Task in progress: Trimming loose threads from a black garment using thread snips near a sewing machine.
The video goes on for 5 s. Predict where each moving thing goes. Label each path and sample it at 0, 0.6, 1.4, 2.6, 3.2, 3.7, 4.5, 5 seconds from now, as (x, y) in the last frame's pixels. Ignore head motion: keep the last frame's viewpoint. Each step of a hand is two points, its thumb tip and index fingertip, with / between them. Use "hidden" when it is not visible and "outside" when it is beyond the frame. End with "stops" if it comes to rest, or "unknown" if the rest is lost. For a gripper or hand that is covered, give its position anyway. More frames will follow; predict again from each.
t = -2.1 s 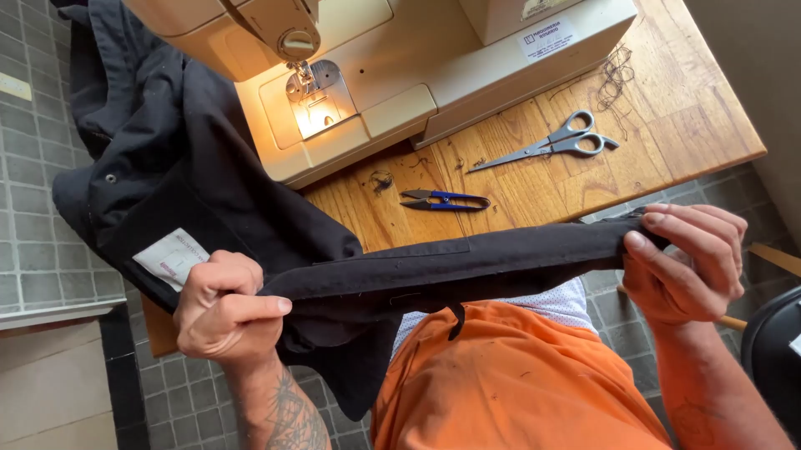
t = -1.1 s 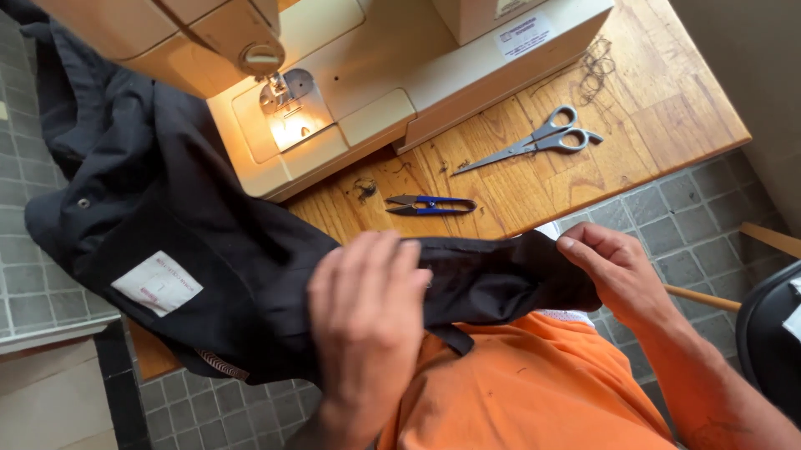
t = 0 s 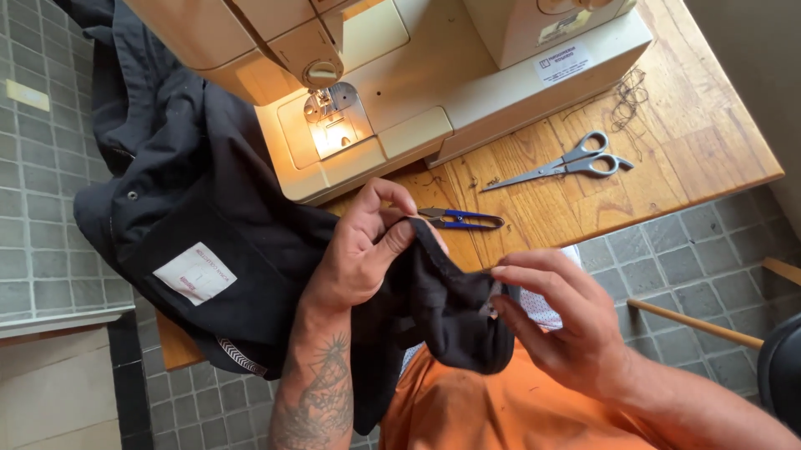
black garment: (269, 256) (270, 252) (277, 247) (295, 245) (296, 240) (295, 236) (283, 245) (283, 245)
left hand: (414, 225)/(410, 212) (418, 222)/(409, 210) (417, 225)/(412, 213) (420, 239)/(412, 228) (436, 249)/(428, 222) (437, 252)/(428, 225) (440, 258)/(427, 223) (448, 266)/(435, 220)
right hand: (498, 298)/(497, 274) (459, 245)/(460, 242) (508, 221)/(503, 231) (501, 237)/(495, 238) (497, 248)/(487, 227) (483, 238)/(483, 242) (486, 215)/(482, 222) (464, 250)/(461, 238)

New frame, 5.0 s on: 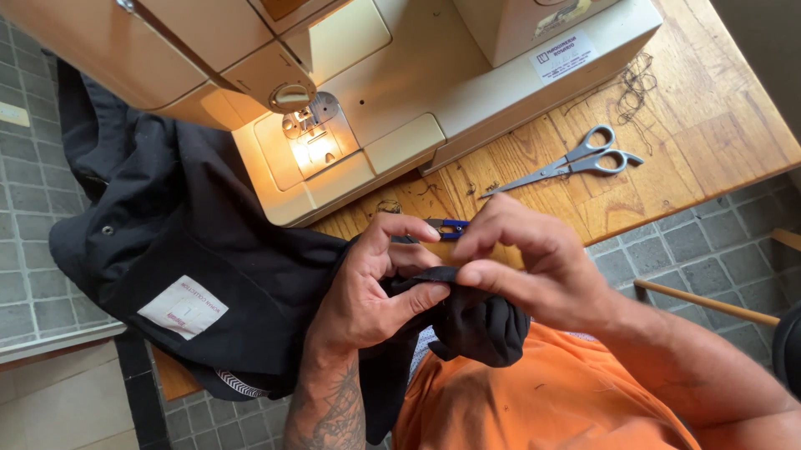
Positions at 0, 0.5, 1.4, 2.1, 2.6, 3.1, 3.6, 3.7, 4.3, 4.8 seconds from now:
black garment: (267, 285) (264, 286) (263, 285) (263, 287) (263, 289) (247, 291) (271, 280) (308, 287) (322, 285) (288, 292)
left hand: (447, 289)/(429, 241) (448, 290)/(433, 236) (449, 291)/(433, 236) (453, 295)/(437, 237) (428, 294)/(406, 248) (335, 309)/(303, 280) (454, 255)/(455, 218) (569, 261)/(556, 199) (544, 244)/(534, 233) (542, 245)/(541, 229)
right hand: (462, 276)/(458, 261) (462, 279)/(450, 275) (467, 265)/(462, 269) (481, 268)/(470, 260) (524, 323)/(502, 285) (595, 292)/(586, 271) (572, 221)/(566, 224) (567, 216)/(560, 219) (570, 246)/(564, 207) (569, 241)/(572, 210)

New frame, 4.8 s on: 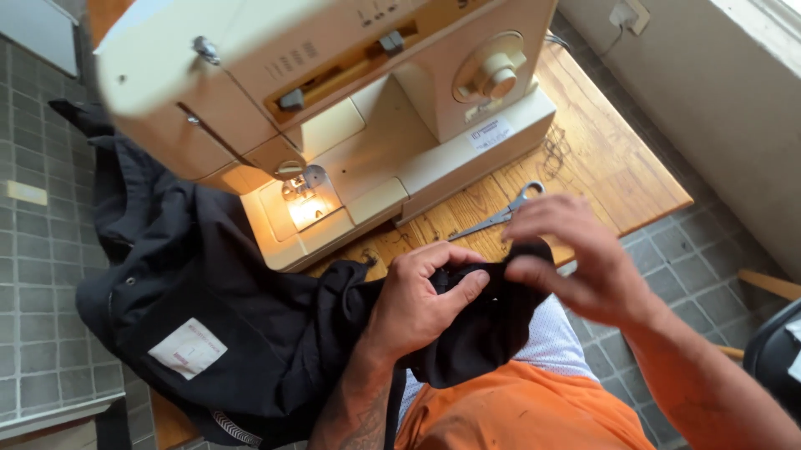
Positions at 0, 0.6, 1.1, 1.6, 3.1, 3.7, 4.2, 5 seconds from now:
black garment: (282, 319) (284, 321) (298, 317) (300, 309) (286, 313) (293, 316) stops
blue thread snips: hidden hidden hidden hidden (469, 255) (469, 268) (467, 267) (514, 255)
left hand: (486, 272)/(486, 260) (490, 283)/(491, 270) (478, 284)/(478, 271) (477, 294)/(472, 282) (447, 259)/(440, 246) (450, 274)/(443, 251) (454, 279)/(445, 252) (444, 275)/(442, 266)
right hand: (506, 267)/(504, 242) (490, 269)/(487, 278) (529, 245)/(524, 230) (551, 184)/(544, 174) (466, 271)/(475, 235) (465, 271)/(470, 247) (462, 269)/(467, 244) (479, 247)/(482, 236)

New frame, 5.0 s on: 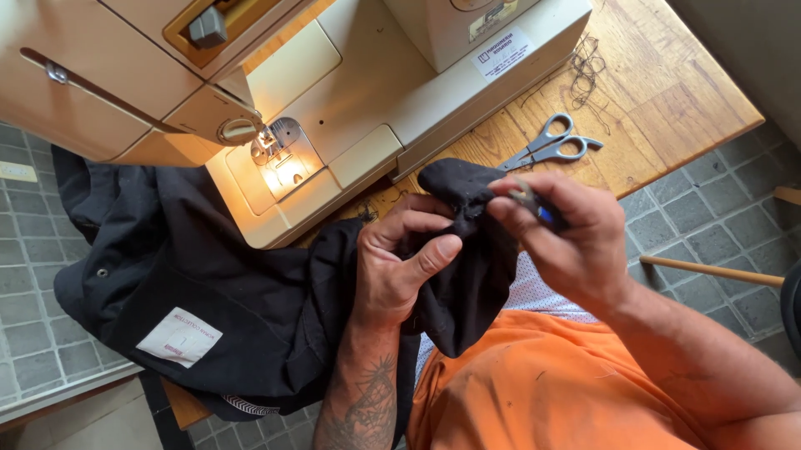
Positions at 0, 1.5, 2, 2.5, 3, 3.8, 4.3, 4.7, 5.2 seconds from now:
black garment: (285, 300) (294, 301) (293, 308) stops
blue thread snips: (536, 206) (566, 256) (532, 281) (562, 251) (554, 232) (551, 289) (655, 221) (555, 287) (610, 234)
left hand: (455, 243)/(452, 230) (438, 234)/(432, 223) (438, 239)/(461, 232) (458, 264)/(460, 249) (450, 292)/(459, 280) (495, 290)/(485, 243) (487, 292)/(475, 244) (493, 299)/(490, 254) (494, 308)/(484, 258)
right hand: (495, 204)/(498, 190) (511, 250)/(525, 241) (490, 267)/(499, 261) (505, 254)/(528, 217) (507, 237)/(517, 230) (567, 288)/(500, 249) (607, 200)/(607, 196) (559, 269)/(506, 267) (614, 259)/(612, 217)

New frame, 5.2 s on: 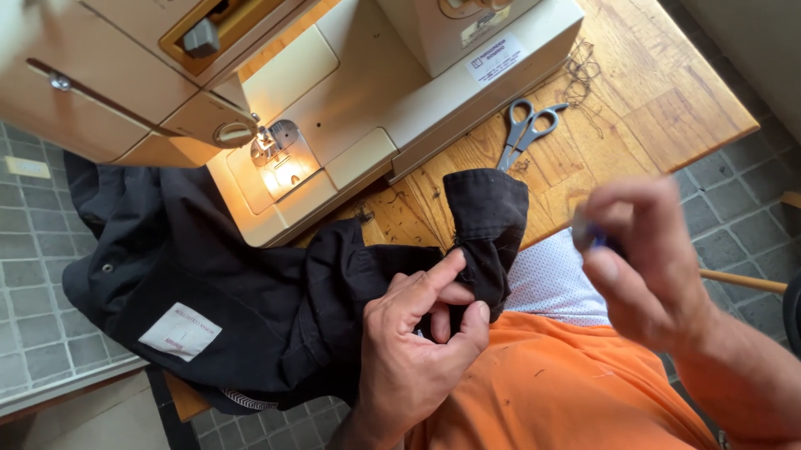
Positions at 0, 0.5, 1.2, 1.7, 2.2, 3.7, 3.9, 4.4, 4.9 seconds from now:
blue thread snips: (592, 235) (519, 289) (584, 259) (565, 288) (653, 221) (582, 230) (581, 229) (598, 233) (622, 271)
left hand: (479, 306)/(469, 257) (489, 302)/(474, 257) (488, 297)/(479, 256) (491, 294)/(480, 254) (495, 298)/(483, 258) (484, 300)/(493, 285) (487, 291)/(497, 279) (494, 288)/(505, 277) (490, 292)/(498, 281)
right hand: (594, 259)/(595, 218) (523, 306)/(531, 278) (576, 286)/(581, 257) (553, 264)/(534, 258) (628, 198)/(602, 175) (540, 229)/(537, 217) (541, 224)/(535, 205) (536, 235)/(535, 237) (578, 279)/(594, 248)

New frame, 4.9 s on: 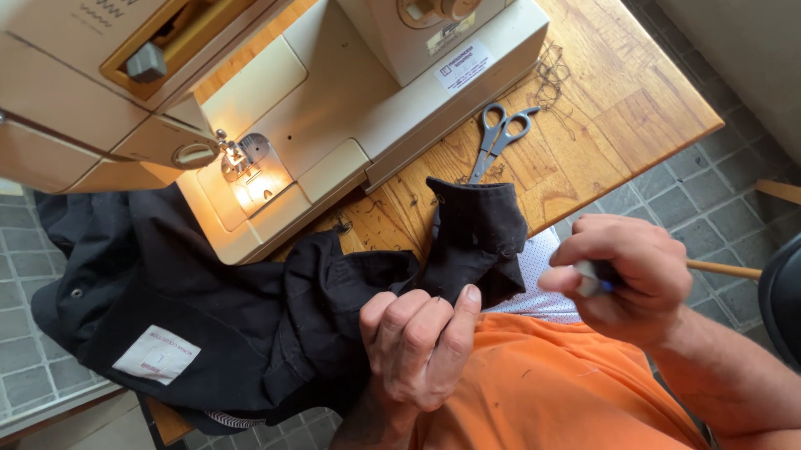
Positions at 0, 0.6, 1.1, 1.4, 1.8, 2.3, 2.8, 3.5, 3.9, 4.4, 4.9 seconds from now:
black garment: (269, 320) (273, 319) (270, 320) (270, 322) (273, 315) (274, 315) (253, 329) (266, 323) stops
blue thread snips: (593, 278) (534, 256) (631, 201) (571, 273) (533, 286) (523, 283) (540, 281) (556, 303) (659, 180) (575, 216) (549, 241)
left hand: (465, 304)/(473, 293) (473, 306)/(482, 293) (468, 298)/(478, 292) (471, 301)/(480, 291) (464, 310)/(477, 292) (477, 310)/(484, 293) (472, 309)/(483, 296) (473, 309)/(481, 301) (464, 316)/(478, 308) (455, 340)/(459, 337) (481, 331)/(421, 302)
right hand: (551, 287)/(566, 255) (520, 274)/(544, 248) (611, 243)/(593, 217) (553, 265)/(527, 251) (536, 306)/(548, 268) (521, 304)/(539, 272) (540, 294)/(550, 267) (543, 276)/(521, 253) (580, 198)/(588, 192) (541, 219)/(586, 250) (516, 244)/(568, 289)

